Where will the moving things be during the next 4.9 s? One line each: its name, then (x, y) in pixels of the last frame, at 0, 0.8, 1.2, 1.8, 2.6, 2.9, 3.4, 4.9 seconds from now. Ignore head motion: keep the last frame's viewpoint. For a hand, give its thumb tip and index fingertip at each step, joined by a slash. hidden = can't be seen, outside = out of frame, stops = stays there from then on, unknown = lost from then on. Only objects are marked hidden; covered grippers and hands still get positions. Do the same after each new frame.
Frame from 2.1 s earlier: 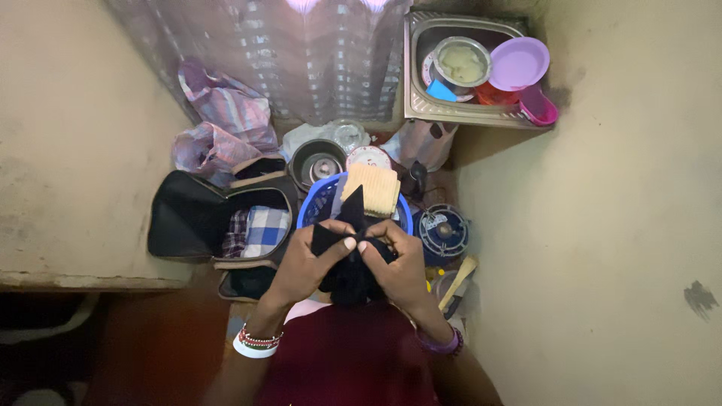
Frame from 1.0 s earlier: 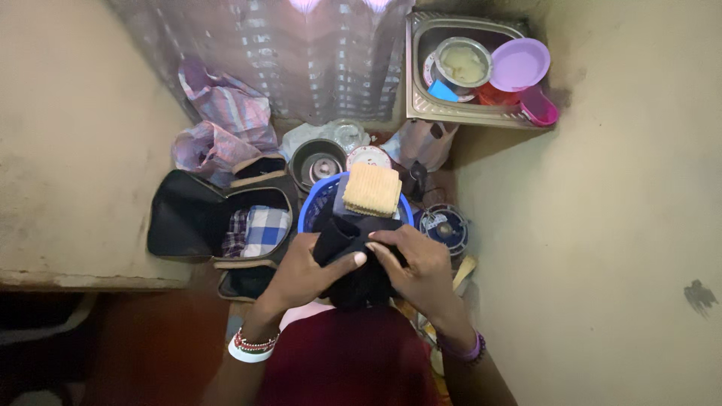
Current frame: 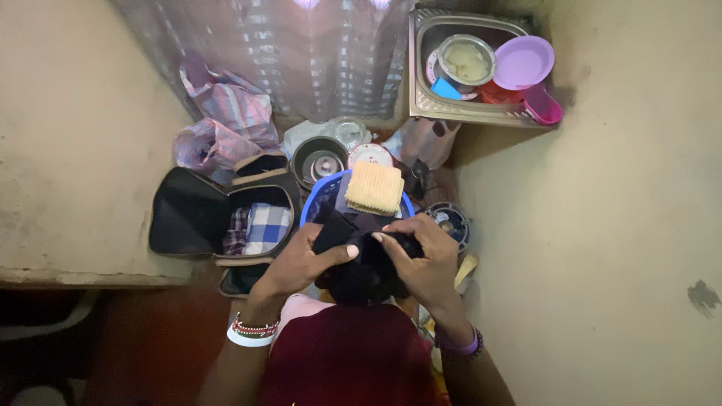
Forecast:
black button-up shirt: (361, 257) (350, 241) (353, 242) (356, 223) (359, 219) (359, 228) stops
left hand: (355, 256)/(352, 260) (330, 211)/(336, 214) (344, 210)/(345, 210) (365, 252)/(360, 266) (335, 230)/(347, 233) (333, 227)/(338, 228) (346, 234)/(350, 234) (371, 253)/(374, 237)
right hand: (378, 236)/(388, 228) (378, 252)/(372, 241) (360, 265)/(369, 258) (372, 236)/(370, 232) (372, 240)/(372, 226) (368, 244)/(365, 230) (373, 245)/(371, 233) (376, 246)/(382, 235)

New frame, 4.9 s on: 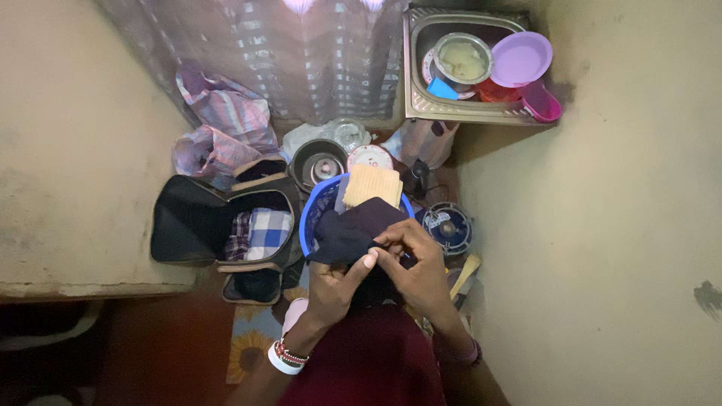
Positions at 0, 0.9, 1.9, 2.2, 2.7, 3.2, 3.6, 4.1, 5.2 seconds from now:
black button-up shirt: (359, 239) (363, 236) (362, 237) (365, 236) (375, 246) (365, 248) (358, 248) (350, 245) (361, 237)
left hand: (369, 260)/(372, 243) (359, 253)/(358, 251) (366, 252)/(363, 242) (372, 254)/(365, 245) (332, 232)/(343, 237) (316, 226)/(316, 223) (299, 212)/(293, 200) (293, 203)/(286, 189) (366, 245)/(365, 255)
right hand: (374, 253)/(380, 242) (374, 249)/(389, 237) (377, 246)/(378, 248) (377, 246)/(377, 249) (392, 245)/(392, 248) (398, 244)/(404, 236) (393, 280)/(399, 252) (399, 271)/(390, 256) (377, 248)/(387, 243)

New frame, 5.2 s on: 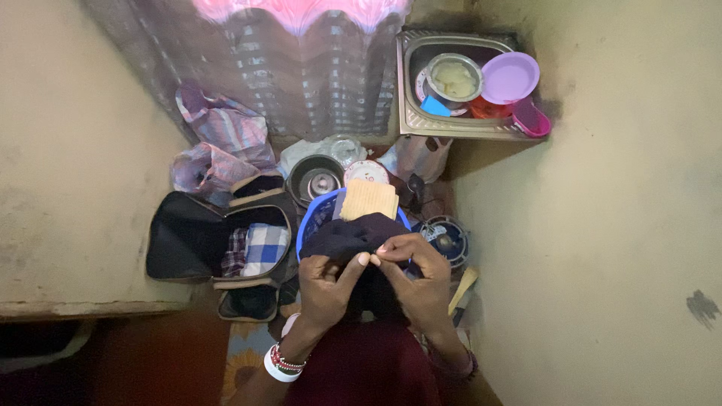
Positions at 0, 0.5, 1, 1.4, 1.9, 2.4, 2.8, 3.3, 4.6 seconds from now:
left hand: (365, 257)/(364, 266) (365, 265)/(346, 283) (367, 267)/(369, 261) (357, 261)/(363, 255) (367, 255)/(370, 247) (354, 248)/(355, 245) (344, 246)/(345, 238) (345, 251)/(344, 250) (368, 272)/(358, 262)
right hand: (376, 259)/(385, 254) (380, 261)/(385, 246) (383, 261)/(387, 252) (387, 252)/(395, 246) (383, 254)/(389, 247) (382, 263)/(394, 250) (385, 263)/(390, 257) (383, 265)/(387, 266) (378, 257)/(382, 272)

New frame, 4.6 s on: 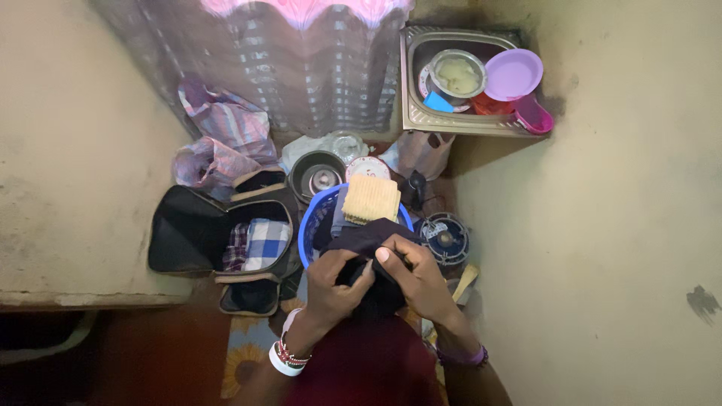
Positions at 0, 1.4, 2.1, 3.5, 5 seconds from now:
left hand: (371, 266)/(361, 257) (340, 243)/(348, 238) (349, 256)/(352, 258) (343, 241)/(339, 223) (363, 267)/(368, 257)
right hand: (381, 252)/(385, 266) (402, 274)/(392, 261) (398, 269)/(393, 232) (372, 266)/(371, 251) (372, 264)/(381, 244)

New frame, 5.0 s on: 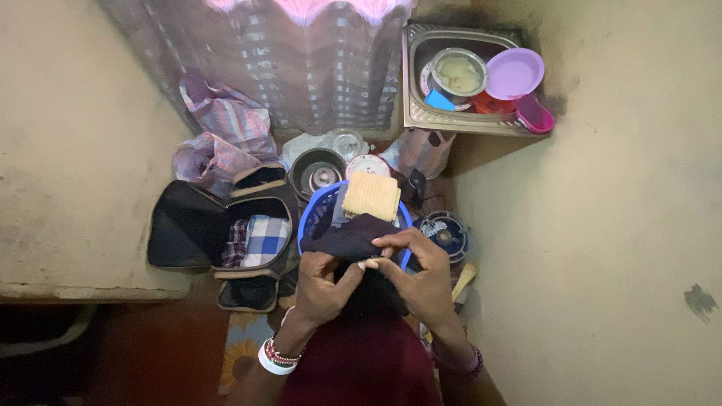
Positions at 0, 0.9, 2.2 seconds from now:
black button-up shirt: (360, 250) (360, 253) (377, 256)
left hand: (362, 264)/(368, 255) (367, 265)/(368, 262) (368, 248)/(370, 241)
right hand: (372, 262)/(381, 242) (377, 260)/(385, 248) (389, 262)/(398, 251)

